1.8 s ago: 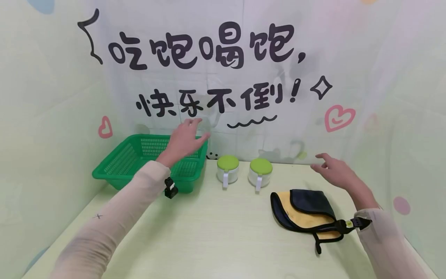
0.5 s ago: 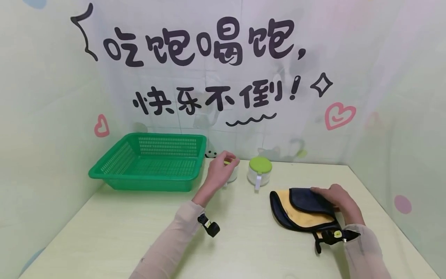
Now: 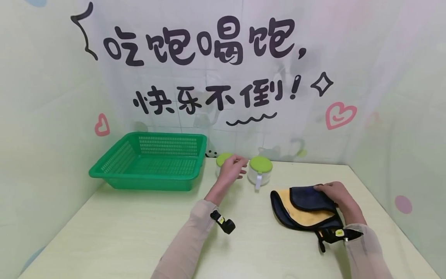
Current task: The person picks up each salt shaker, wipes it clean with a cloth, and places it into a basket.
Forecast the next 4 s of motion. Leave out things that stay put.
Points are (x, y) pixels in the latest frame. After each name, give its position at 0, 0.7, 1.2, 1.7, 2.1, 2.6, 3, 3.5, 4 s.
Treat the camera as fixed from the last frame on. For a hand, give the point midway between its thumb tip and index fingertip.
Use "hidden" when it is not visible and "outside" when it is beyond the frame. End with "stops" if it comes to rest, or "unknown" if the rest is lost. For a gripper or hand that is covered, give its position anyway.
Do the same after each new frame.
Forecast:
salt shaker with green lid: (260, 171) (260, 171) (260, 171) (260, 171) (259, 170) (258, 170) (257, 170) (260, 166) (255, 163)
navy and yellow cloth: (305, 208) (305, 204) (305, 199) (305, 194) (306, 194) (308, 190) (306, 187) (305, 188) (298, 189)
left hand: (240, 160) (248, 171) (253, 176) (257, 180) (253, 175) (252, 174) (251, 173) (249, 171) (241, 169)
right hand: (310, 190) (307, 180) (306, 173) (305, 169) (302, 170) (306, 166) (306, 163) (304, 161) (295, 160)

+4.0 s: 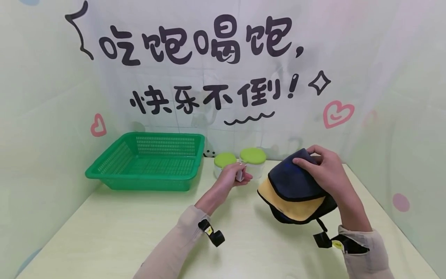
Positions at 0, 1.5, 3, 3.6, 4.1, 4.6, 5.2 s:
navy and yellow cloth: (296, 188) (272, 205) (272, 206) (274, 210) (274, 210) (272, 202) (272, 209)
right hand: (292, 160) (251, 175) (249, 177) (248, 183) (249, 184) (251, 175) (249, 183)

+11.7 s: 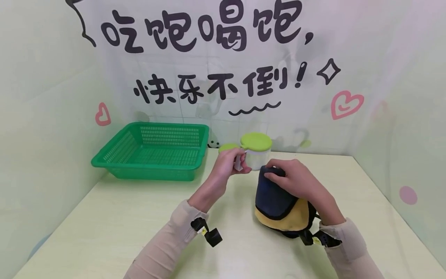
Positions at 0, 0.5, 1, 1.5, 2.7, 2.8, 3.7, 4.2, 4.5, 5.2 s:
navy and yellow cloth: (284, 202) (286, 201) (285, 198) (287, 202) (289, 199) (288, 198) (290, 197) (288, 187) (290, 195) (290, 189)
right hand: (258, 174) (262, 171) (263, 167) (262, 173) (266, 169) (266, 166) (267, 167) (274, 157) (270, 165) (274, 157)

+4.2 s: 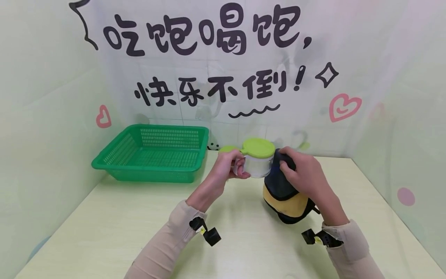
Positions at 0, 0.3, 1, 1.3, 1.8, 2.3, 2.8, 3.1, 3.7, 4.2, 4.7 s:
salt shaker with green lid: (258, 157) (257, 156) (259, 159) (259, 158) (260, 160) (260, 158) (260, 161) (260, 162) (261, 161) (262, 165) (262, 166)
navy and yellow cloth: (288, 188) (289, 196) (289, 190) (292, 199) (290, 192) (293, 199) (292, 199) (290, 193) (292, 200) (289, 194) (290, 201)
right hand: (273, 159) (269, 166) (274, 158) (270, 166) (273, 160) (271, 165) (271, 166) (273, 161) (269, 170) (273, 162) (267, 168)

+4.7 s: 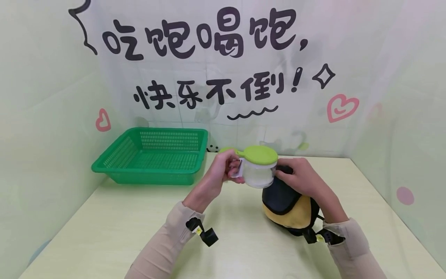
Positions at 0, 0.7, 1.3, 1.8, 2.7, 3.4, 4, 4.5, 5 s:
salt shaker with green lid: (259, 167) (261, 170) (264, 171) (262, 171) (266, 177) (266, 175) (266, 176) (270, 182) (270, 182)
navy and yellow cloth: (289, 201) (288, 201) (286, 198) (283, 206) (281, 199) (274, 207) (275, 208) (272, 211) (271, 210)
left hand: (229, 162) (230, 164) (231, 165) (229, 163) (233, 167) (232, 166) (232, 166) (235, 168) (236, 169)
right hand: (265, 169) (265, 169) (268, 164) (264, 177) (266, 164) (266, 178) (262, 178) (266, 175) (264, 165)

